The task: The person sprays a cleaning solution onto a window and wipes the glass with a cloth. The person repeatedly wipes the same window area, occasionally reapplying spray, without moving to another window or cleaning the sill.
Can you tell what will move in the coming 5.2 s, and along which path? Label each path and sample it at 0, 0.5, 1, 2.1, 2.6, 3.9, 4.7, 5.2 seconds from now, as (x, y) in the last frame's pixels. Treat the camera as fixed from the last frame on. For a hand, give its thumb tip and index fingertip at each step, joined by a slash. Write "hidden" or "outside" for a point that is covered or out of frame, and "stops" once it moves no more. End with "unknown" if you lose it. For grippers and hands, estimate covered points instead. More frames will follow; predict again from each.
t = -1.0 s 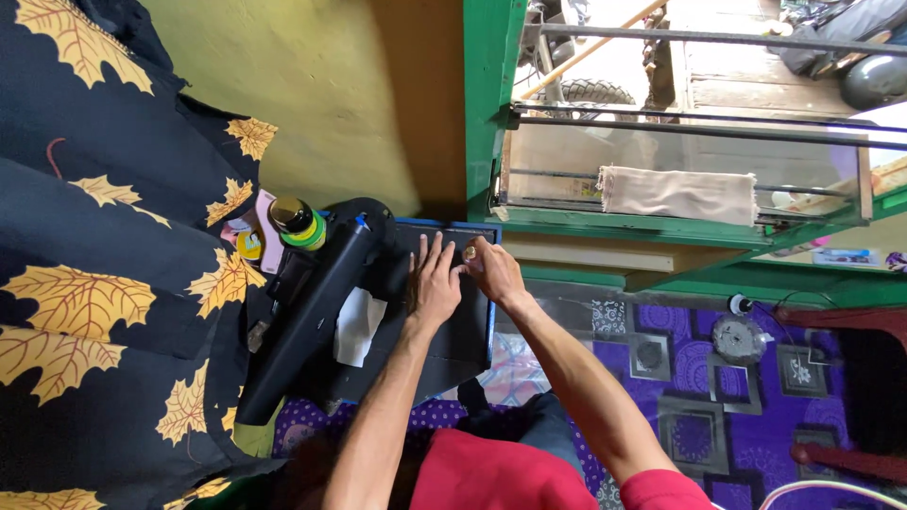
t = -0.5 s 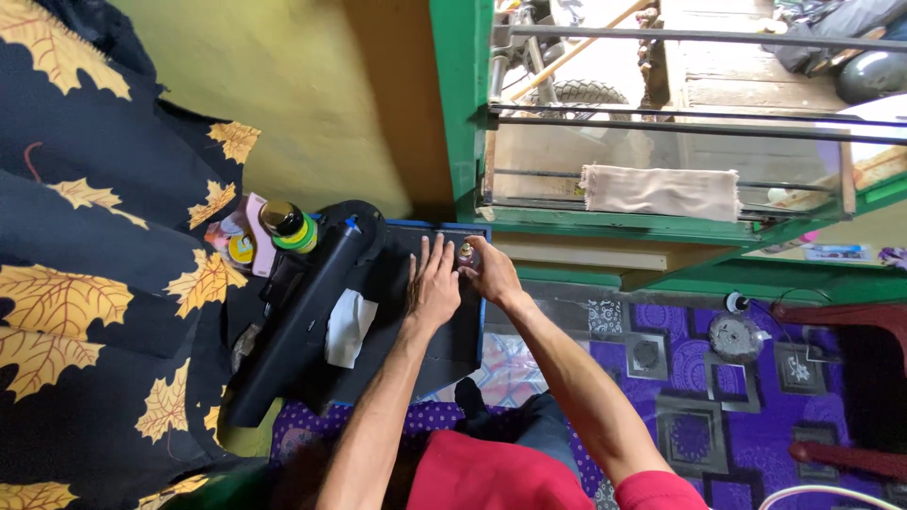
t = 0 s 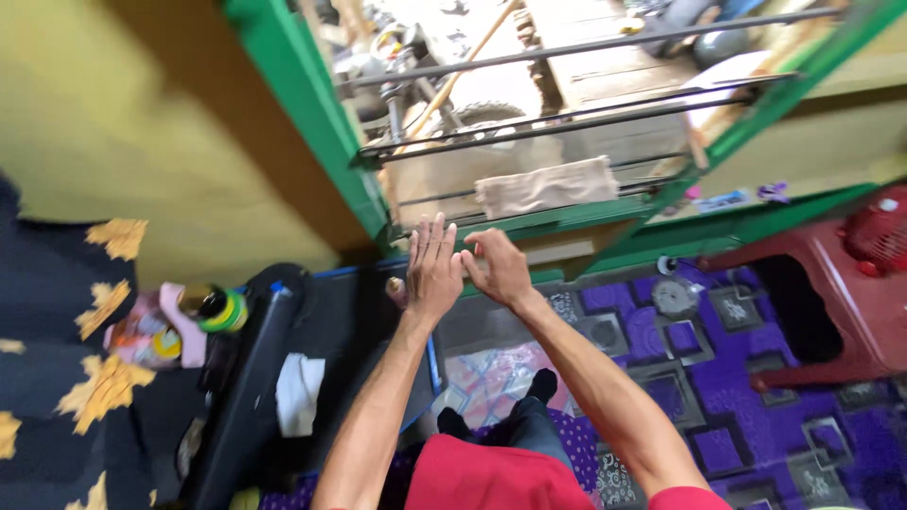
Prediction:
folded beige cloth: (547, 188) (535, 199) (540, 172) (539, 193) (539, 204) (461, 210) (460, 193) (462, 192)
left hand: (459, 253)/(454, 225) (534, 232)/(524, 197) (552, 188)/(535, 158) (539, 203)/(536, 177) (538, 217)/(536, 190) (454, 213)/(450, 198) (456, 205)/(447, 171) (457, 207)/(449, 175)
right hand: (464, 252)/(465, 240) (554, 214)/(565, 177) (561, 177)/(569, 144) (558, 198)/(554, 172) (551, 217)/(553, 188) (468, 233)/(466, 192) (473, 200)/(460, 168) (476, 202)/(462, 172)

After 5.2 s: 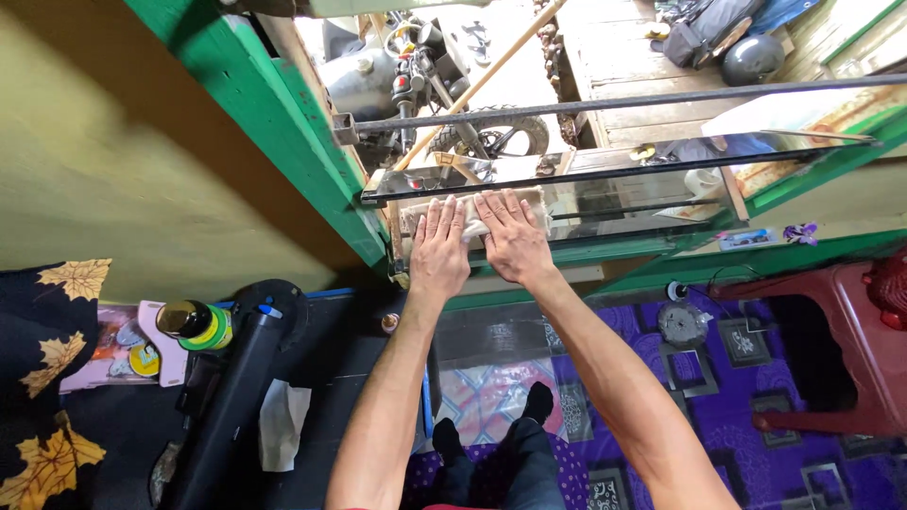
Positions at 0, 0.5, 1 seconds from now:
folded beige cloth: (473, 217) (481, 242) (483, 239)
left hand: (468, 240)/(462, 204) (473, 267)/(469, 232) (479, 264)/(470, 228)
right hand: (488, 235)/(476, 200) (495, 264)/(483, 225) (500, 261)/(483, 223)

